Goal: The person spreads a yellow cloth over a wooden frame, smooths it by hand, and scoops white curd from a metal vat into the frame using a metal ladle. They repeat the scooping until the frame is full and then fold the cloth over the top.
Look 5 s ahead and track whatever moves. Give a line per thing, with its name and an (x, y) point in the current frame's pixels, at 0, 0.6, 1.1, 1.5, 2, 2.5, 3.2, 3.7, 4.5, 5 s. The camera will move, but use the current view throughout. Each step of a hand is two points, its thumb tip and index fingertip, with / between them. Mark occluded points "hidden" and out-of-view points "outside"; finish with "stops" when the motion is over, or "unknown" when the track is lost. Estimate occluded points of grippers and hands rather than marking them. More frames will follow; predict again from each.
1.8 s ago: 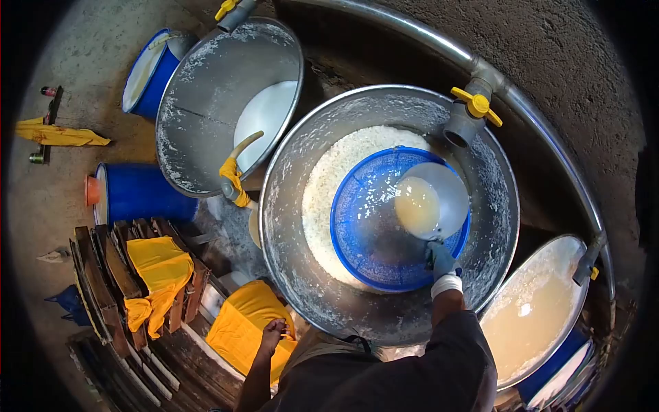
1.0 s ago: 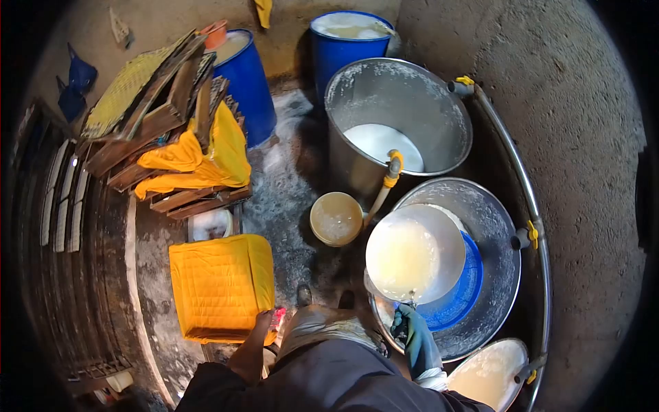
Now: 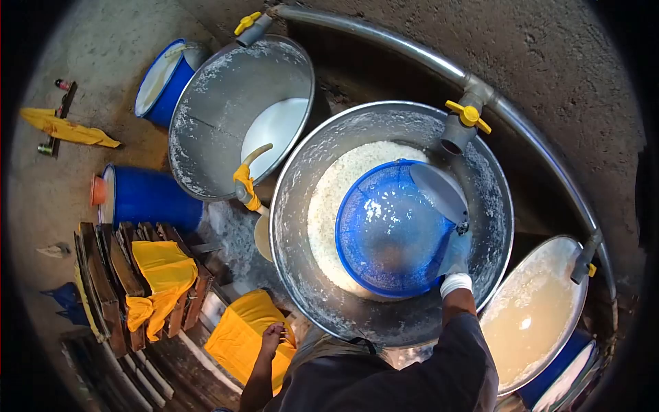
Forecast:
metal ladle: (440, 194) (361, 254) (239, 326) (216, 314) (402, 241) (437, 189) (427, 235) (386, 255) (216, 330) (168, 343)
blue plastic strainer basket: (399, 229) (399, 229) (399, 229) (399, 229) (399, 229) (399, 225) (400, 225) (398, 236) (360, 297) (327, 331)
left hand: (280, 322)/(283, 322) (275, 332)/(279, 331) (282, 373)/(287, 371) (279, 378)/(284, 375) (271, 317)/(273, 311) (343, 234)/(336, 229) (343, 242)/(346, 229) (342, 262)/(342, 248) (312, 346)/(314, 333) (279, 372)/(282, 364)
right hand: (454, 228)/(459, 231) (377, 292)/(377, 296) (282, 354)/(287, 358) (250, 329)/(256, 330) (395, 293)/(397, 297) (461, 220)/(473, 221) (472, 235)/(477, 233) (417, 280)/(417, 286) (253, 354)/(257, 358) (203, 366)/(206, 361)

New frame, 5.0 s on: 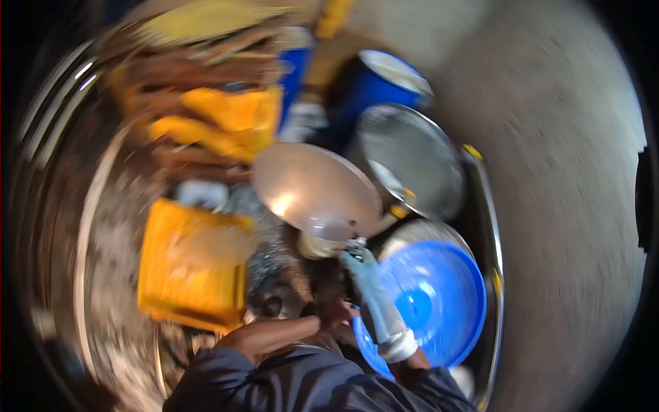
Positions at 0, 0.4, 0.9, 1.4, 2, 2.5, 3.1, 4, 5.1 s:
metal ladle: (316, 192) (480, 296) outside outside outside outside (438, 313) (395, 313) (311, 266)
blue plastic strainer basket: (422, 307) (436, 345) (457, 410) outside (442, 403) stops
left hand: (361, 314)/(361, 310) (379, 322)/(382, 317) (428, 386)/(430, 381) outside (395, 388)/(386, 387) (270, 296)/(269, 302) (276, 285)/(274, 288) (334, 294)/(324, 296) (252, 333)/(253, 334)
right hand: (342, 251)/(345, 251) (446, 348)/(442, 346) outside outside outside (423, 404)/(419, 401) (412, 334)/(408, 335) (409, 332)/(406, 335) (330, 312)/(333, 317)

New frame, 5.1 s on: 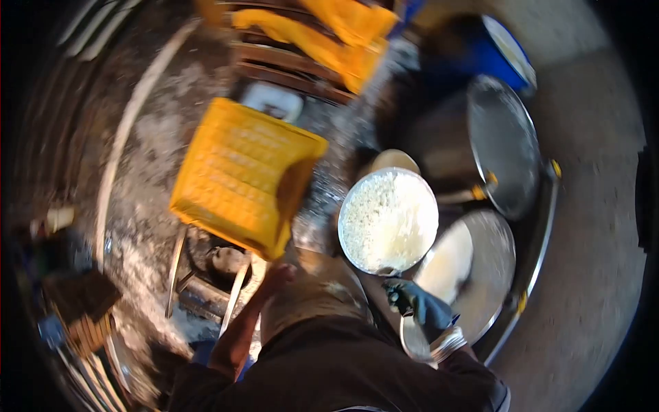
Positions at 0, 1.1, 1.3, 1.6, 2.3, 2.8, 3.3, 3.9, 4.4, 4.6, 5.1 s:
metal ladle: (388, 221) (306, 116) (383, 135) (469, 236) (498, 282) (499, 277) (492, 273) (494, 284) stops
left hand: (293, 272)/(294, 272) (333, 304)/(345, 297) (354, 305)/(369, 293) (391, 309)/(396, 307) (446, 323)/(446, 316) (436, 306)/(440, 297) (434, 317)/(434, 312) (432, 326)/(432, 326) (429, 331)/(426, 328) (428, 330)/(425, 328) (422, 306)/(419, 303)
right hand: (389, 278)/(390, 284) (341, 155)/(350, 155) (405, 188)/(413, 189) (452, 277)/(454, 278) (473, 309)/(473, 311) (472, 306)/(472, 307) (467, 305)/(466, 306) (465, 313)/(465, 315) stops

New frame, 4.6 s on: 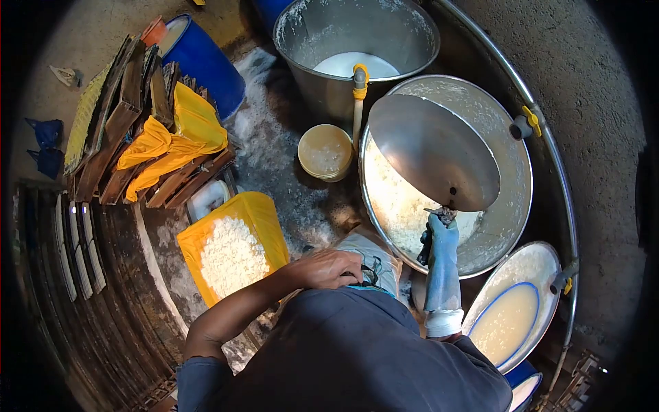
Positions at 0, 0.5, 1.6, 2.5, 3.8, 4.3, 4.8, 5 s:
metal ladle: (435, 152) (429, 156) (419, 150) (409, 149) (403, 161) (411, 160) (486, 181) (474, 181)
left hand: (354, 281)/(354, 280) (307, 271)/(309, 268) (321, 273)/(312, 274) (320, 280)/(311, 278) (308, 287)/(316, 283) (306, 290)/(308, 291) (339, 253)/(345, 251) (318, 228)/(318, 231)
right hand: (432, 213)/(436, 213) (429, 216)/(433, 216) (423, 214)/(428, 212) (419, 212)/(424, 210) (414, 226)/(419, 223) (412, 230)/(418, 227) (453, 218)/(457, 218) (454, 214)/(455, 218)

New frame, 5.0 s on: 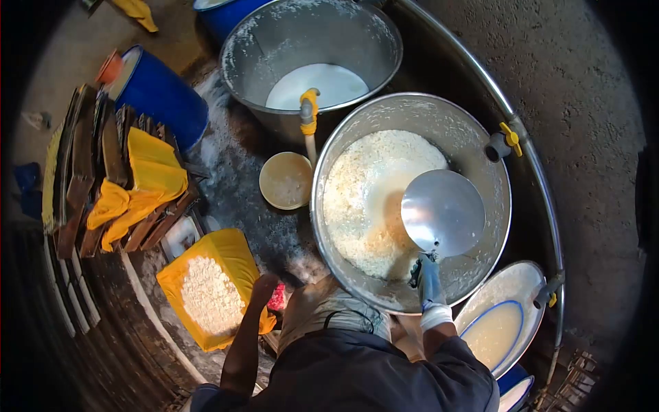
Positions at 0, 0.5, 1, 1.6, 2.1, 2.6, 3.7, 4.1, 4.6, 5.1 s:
metal ladle: (443, 213) (402, 200) (375, 206) (319, 239) (209, 298) (175, 265) (426, 168) (389, 166) (357, 204) (215, 289)
left hand: (277, 278)/(278, 279) (281, 317)/(282, 318) (282, 300)/(283, 301) (262, 332)/(264, 330) (246, 365)/(252, 363) (254, 366)/(259, 364) (272, 276)/(273, 278) (267, 278)/(269, 280) (256, 305)/(260, 304) (240, 350)/(246, 348)
right hand: (421, 250)/(422, 255) (403, 228)/(400, 234) (386, 241)/(390, 246) (357, 292)/(363, 296) (238, 313)/(240, 314) (195, 270)/(199, 272) (408, 190)/(403, 192) (386, 199)/(388, 202) (382, 256)/(385, 263) (247, 316)/(250, 318)

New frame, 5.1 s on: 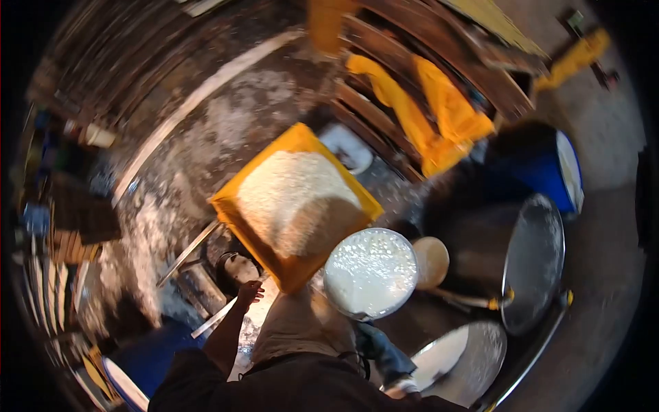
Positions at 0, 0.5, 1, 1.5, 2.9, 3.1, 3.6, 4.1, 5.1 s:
metal ladle: (371, 274) (309, 203) (473, 250) (421, 408) (450, 357) (421, 324) (314, 219) (383, 191) (403, 397)
left hand: (260, 279)/(262, 282) (236, 292)/(238, 296) (267, 266)/(267, 266) (390, 315)/(385, 314) (331, 299)/(328, 299) (294, 288)/(293, 288) (238, 293)/(239, 294) (249, 283)/(251, 283) (409, 333)/(404, 331)
right hand: (361, 324)/(364, 331) (315, 243)/(318, 248) (451, 287)/(454, 289) (414, 393)/(414, 392) (418, 390)/(415, 393) (399, 369)/(400, 374) (311, 260)/(318, 263) (387, 229)/(389, 234) (416, 376)/(414, 375)

